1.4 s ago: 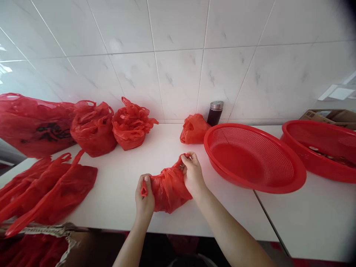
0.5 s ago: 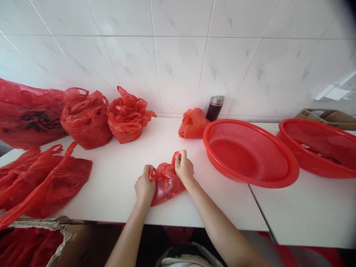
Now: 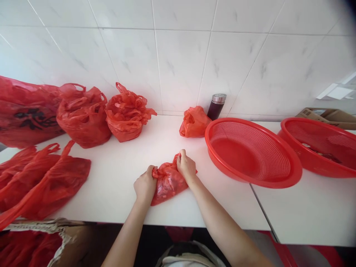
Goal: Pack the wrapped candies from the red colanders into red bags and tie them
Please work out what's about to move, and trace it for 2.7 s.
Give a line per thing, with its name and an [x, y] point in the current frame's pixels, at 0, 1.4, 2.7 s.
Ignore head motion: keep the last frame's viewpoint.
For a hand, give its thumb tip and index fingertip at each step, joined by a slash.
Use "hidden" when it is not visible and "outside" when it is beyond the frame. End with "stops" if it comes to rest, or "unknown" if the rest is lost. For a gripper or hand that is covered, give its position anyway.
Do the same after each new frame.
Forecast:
red plastic bag of candies: [169, 182] [171, 171] [107, 158]
left hand: [154, 172]/[156, 172] [164, 168]/[165, 164] [114, 149]/[108, 147]
right hand: [180, 157]/[180, 157] [181, 148]/[185, 139] [174, 153]/[173, 157]

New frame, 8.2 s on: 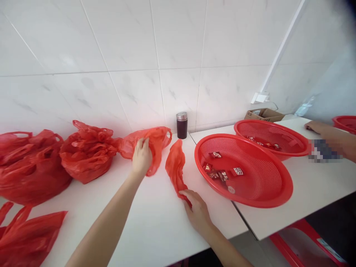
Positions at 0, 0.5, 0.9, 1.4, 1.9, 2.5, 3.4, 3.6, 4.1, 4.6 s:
red plastic bag: [176, 168] [182, 187] [171, 202] [151, 202] [148, 205] [162, 214] [151, 213] [165, 230] [162, 221] [167, 235]
left hand: [148, 149]/[150, 140] [176, 192]/[170, 175] [156, 211]/[165, 202] [146, 211]/[155, 213] [114, 224]/[116, 215] [143, 221]/[144, 213] [122, 224]/[125, 204] [135, 237]/[141, 208] [133, 237]/[139, 220] [138, 237]/[140, 215]
right hand: [187, 200]/[179, 192] [194, 193]/[191, 192] [177, 203]/[177, 200] [164, 232]/[162, 218] [190, 198]/[187, 199] [194, 216]/[186, 207] [176, 222]/[169, 204] [168, 209]/[157, 203] [185, 224]/[171, 199] [211, 183]/[195, 172]

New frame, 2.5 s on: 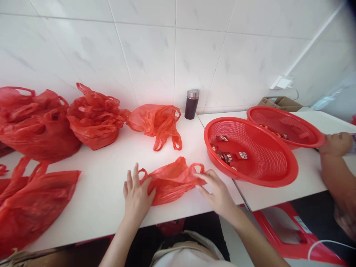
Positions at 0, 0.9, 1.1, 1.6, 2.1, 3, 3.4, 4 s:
red plastic bag: [170, 182] [160, 181] [173, 194] [170, 188] [174, 199] [186, 186] [187, 190] [188, 189]
handful of dark red wrapped candies: [225, 156] [225, 156] [225, 156] [225, 156] [223, 152] [219, 142] [191, 168] [183, 189]
left hand: [151, 186]/[151, 180] [133, 186]/[135, 170] [147, 196]/[152, 175] [143, 197]/[148, 185] [149, 197]/[149, 181] [162, 184]/[154, 170] [164, 185]/[157, 170] [164, 189]/[157, 171]
right hand: [201, 186]/[194, 178] [183, 190]/[176, 175] [177, 178]/[166, 172] [191, 192]/[178, 171] [223, 160]/[208, 148] [217, 147]/[208, 136] [195, 172]/[181, 168] [207, 150]/[198, 142]

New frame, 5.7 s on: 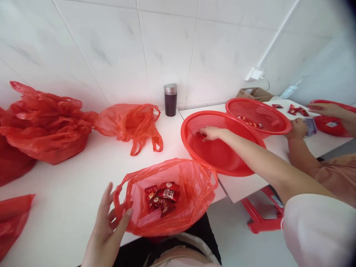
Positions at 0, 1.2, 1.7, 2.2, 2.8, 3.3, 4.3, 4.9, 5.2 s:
red plastic bag: [167, 199] [91, 266] outside [88, 213] [90, 215] [97, 211] [126, 185] [138, 183] [141, 178]
left hand: [131, 205]/[112, 184] outside unknown
right hand: [201, 136]/[200, 132] [182, 161]/[186, 165] [152, 176]/[144, 164] [149, 120]/[146, 114] [147, 120]/[137, 112] [98, 148]/[82, 142] [147, 139]/[149, 148] [150, 153]/[153, 154] [151, 155]/[153, 154]

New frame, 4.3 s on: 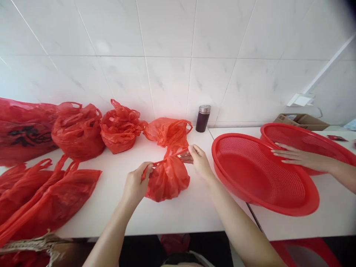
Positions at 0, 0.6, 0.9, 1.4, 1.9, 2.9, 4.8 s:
red plastic bag: [167, 179] [169, 183] [171, 179] [174, 178] [175, 179] [176, 172] [73, 184]
left hand: [153, 166]/[156, 168] [153, 168]/[156, 169] [158, 166]/[158, 168] [156, 175]/[158, 180] [148, 181]/[145, 175] [167, 166]/[175, 167] [101, 186]/[83, 184]
right hand: [188, 146]/[187, 154] [182, 159]/[184, 161] [181, 162]/[183, 162] [191, 154]/[189, 157] [195, 152]/[196, 157] unknown

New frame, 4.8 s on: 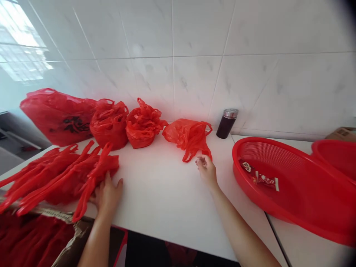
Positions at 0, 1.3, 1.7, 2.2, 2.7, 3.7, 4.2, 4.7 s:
red plastic bag: [100, 171] [135, 173] stops
red plastic bag: [196, 142] [183, 197] [194, 210] [213, 211] [211, 207] [208, 201] [207, 202] [205, 200]
handful of red and white wrapped candies: [265, 180] [265, 180] [265, 180] [264, 176] [268, 169] [215, 201] stops
handful of red wrapped candies: [246, 166] [246, 166] [246, 166] [246, 166] [248, 166] [252, 165] [255, 161] [211, 185]
left hand: [121, 177]/[107, 172] [163, 188]/[163, 184] [162, 203]/[165, 197] [177, 199]/[180, 185] unknown
right hand: [199, 159]/[197, 158] [214, 201]/[202, 198] [244, 226]/[218, 201] [263, 185]/[253, 169] [261, 170]/[253, 161] [246, 168]/[240, 157] [247, 162]/[243, 160] [206, 195]/[211, 193]

